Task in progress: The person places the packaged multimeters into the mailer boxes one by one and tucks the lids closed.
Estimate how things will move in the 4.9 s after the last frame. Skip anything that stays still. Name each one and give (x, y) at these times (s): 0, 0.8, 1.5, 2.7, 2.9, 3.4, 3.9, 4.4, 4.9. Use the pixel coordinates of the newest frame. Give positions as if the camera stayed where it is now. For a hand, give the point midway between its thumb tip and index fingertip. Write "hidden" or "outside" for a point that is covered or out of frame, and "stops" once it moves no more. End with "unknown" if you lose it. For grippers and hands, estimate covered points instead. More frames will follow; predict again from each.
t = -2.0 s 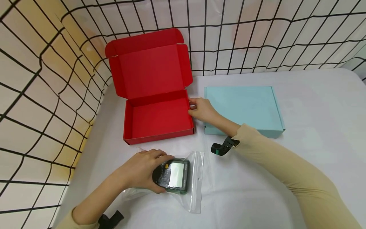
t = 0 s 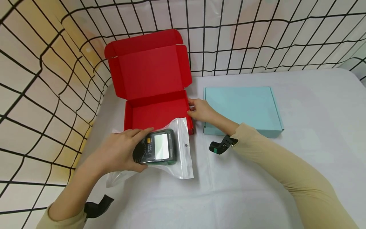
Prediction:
multimeter in clear plastic bag: (149, 149) (147, 124) (154, 114) (158, 119) stops
left hand: (153, 148) (151, 125) (158, 114) (163, 117) (159, 112) (124, 83) (117, 84) (113, 84) (111, 94)
right hand: (189, 105) (189, 105) (189, 105) (189, 105) (189, 106) (189, 89) (187, 74) (188, 76) (192, 82)

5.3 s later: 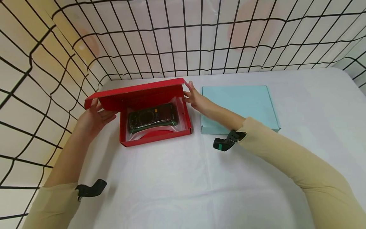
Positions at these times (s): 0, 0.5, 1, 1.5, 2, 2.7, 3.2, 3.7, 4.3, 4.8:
red mailer box: (150, 108) (151, 111) (153, 119) stops
left hand: (111, 97) (111, 101) (123, 113) (126, 120) (126, 128) (128, 139) (128, 138) (126, 134) (123, 140) (121, 139)
right hand: (188, 83) (187, 86) (185, 104) (184, 110) (187, 120) (191, 126) (190, 126) (189, 123) (189, 126) (190, 127)

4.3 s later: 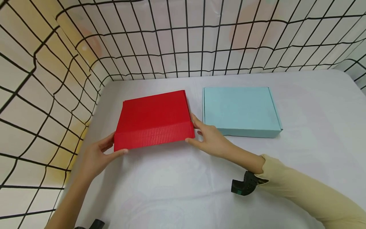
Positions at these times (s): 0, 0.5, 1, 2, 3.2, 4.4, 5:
right hand: (191, 126) (193, 127) (195, 128) (196, 130) (196, 133) (197, 138) (197, 139)

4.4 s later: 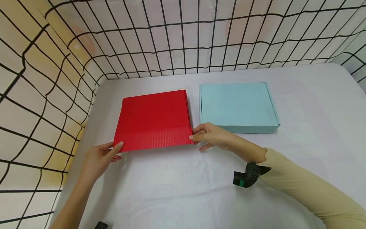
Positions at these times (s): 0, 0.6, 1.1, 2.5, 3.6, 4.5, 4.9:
left hand: (123, 142) (123, 142) (125, 143) (126, 128) stops
right hand: (194, 136) (194, 138) (194, 140) (185, 129) stops

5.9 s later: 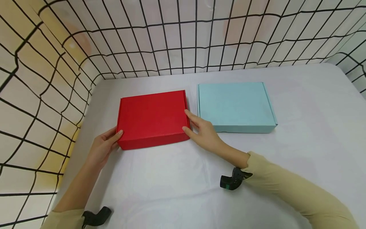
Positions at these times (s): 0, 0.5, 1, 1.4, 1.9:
left hand: (124, 129) (123, 128) (127, 136) (128, 134) (127, 133)

